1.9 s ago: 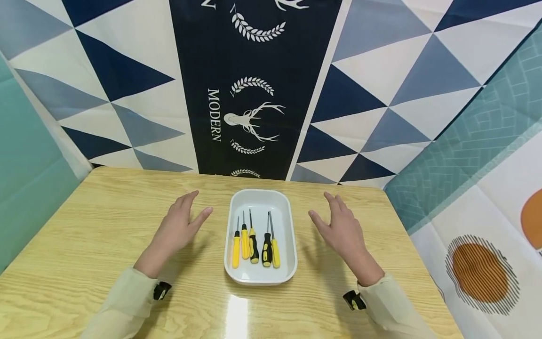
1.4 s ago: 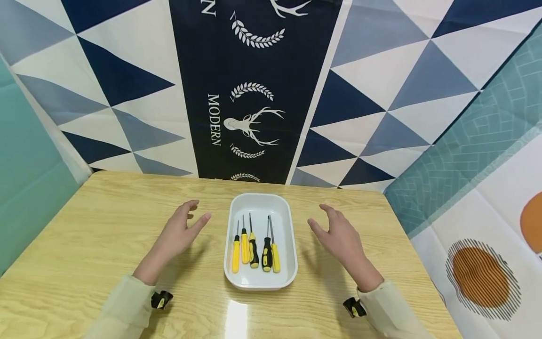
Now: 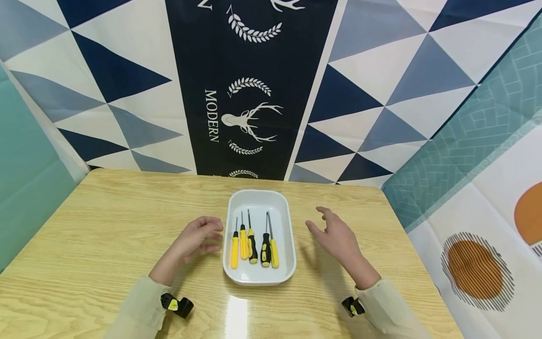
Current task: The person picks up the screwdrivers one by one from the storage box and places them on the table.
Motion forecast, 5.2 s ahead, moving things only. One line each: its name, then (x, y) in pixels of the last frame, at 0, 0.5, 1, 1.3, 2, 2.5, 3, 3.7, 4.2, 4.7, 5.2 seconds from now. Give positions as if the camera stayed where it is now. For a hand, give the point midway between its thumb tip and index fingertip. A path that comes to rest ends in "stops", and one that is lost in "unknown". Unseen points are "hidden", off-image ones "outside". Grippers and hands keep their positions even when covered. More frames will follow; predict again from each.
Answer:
left hand: (228, 222) (235, 226) stops
right hand: (321, 215) (319, 216) (316, 218) (316, 219) (311, 218) (303, 217) (290, 217) (276, 223) (267, 226) (262, 226) (259, 227)

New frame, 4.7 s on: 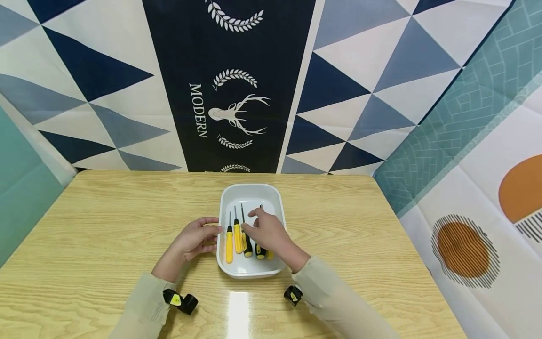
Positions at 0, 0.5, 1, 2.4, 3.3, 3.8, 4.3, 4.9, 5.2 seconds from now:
black and yellow handled screwdriver: (246, 234) (246, 234) (246, 234) (244, 229) (244, 230) (244, 230) (244, 225) (248, 217) (250, 214)
right hand: (254, 220) (252, 221) (250, 221) (252, 235) (251, 238) (251, 238) (252, 236) (255, 222) (258, 220)

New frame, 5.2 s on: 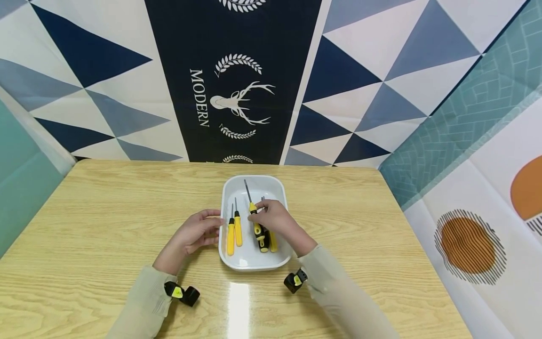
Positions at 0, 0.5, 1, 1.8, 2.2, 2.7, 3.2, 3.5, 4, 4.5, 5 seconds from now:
black and yellow handled screwdriver: (253, 208) (260, 205) (265, 204) (272, 202) (275, 202) (278, 201) (282, 202) (283, 202) (286, 203) (289, 205) (293, 205)
right hand: (261, 213) (267, 210) (272, 207) (279, 204) (282, 204) (285, 203) (289, 204) (290, 205) (293, 206) (296, 206) (301, 207)

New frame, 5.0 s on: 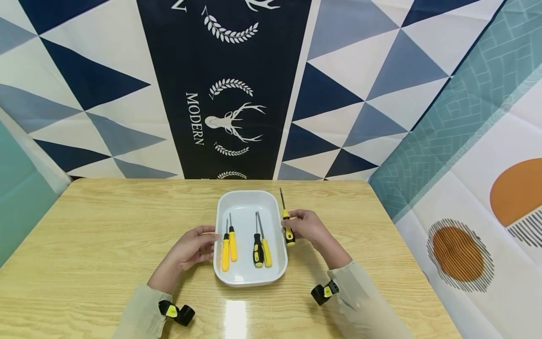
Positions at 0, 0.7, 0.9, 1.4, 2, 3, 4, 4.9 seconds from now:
black and yellow handled screwdriver: (286, 218) (290, 219) (291, 220) (294, 222) (298, 225) (303, 231) stops
right hand: (294, 219) (298, 221) (299, 221) (302, 224) (307, 226) (310, 234) stops

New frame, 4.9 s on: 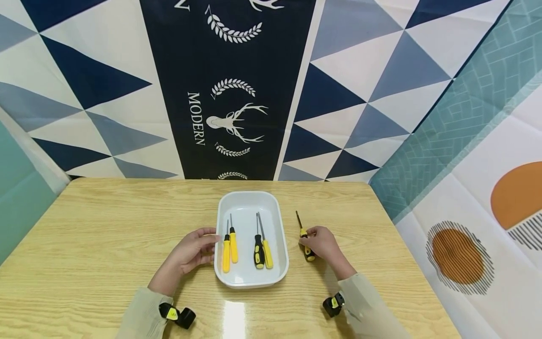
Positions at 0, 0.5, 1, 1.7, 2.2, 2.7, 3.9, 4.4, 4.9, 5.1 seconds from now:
right hand: (313, 237) (312, 239) (312, 238) (315, 233) (315, 227) (306, 223) (282, 223) (274, 224) (264, 226) (260, 228)

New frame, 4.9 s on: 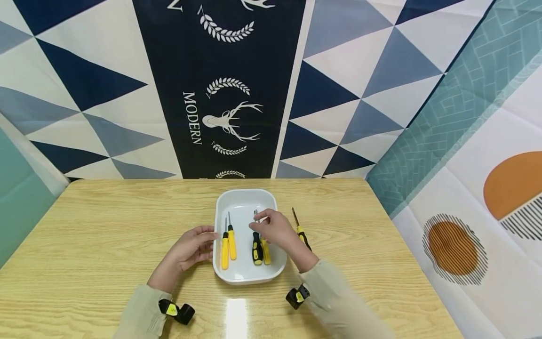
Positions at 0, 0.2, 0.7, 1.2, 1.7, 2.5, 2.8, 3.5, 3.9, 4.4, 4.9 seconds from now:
right hand: (261, 223) (257, 224) (250, 226) (246, 230) (244, 231) (240, 234) (240, 235) (240, 239) (243, 240) stops

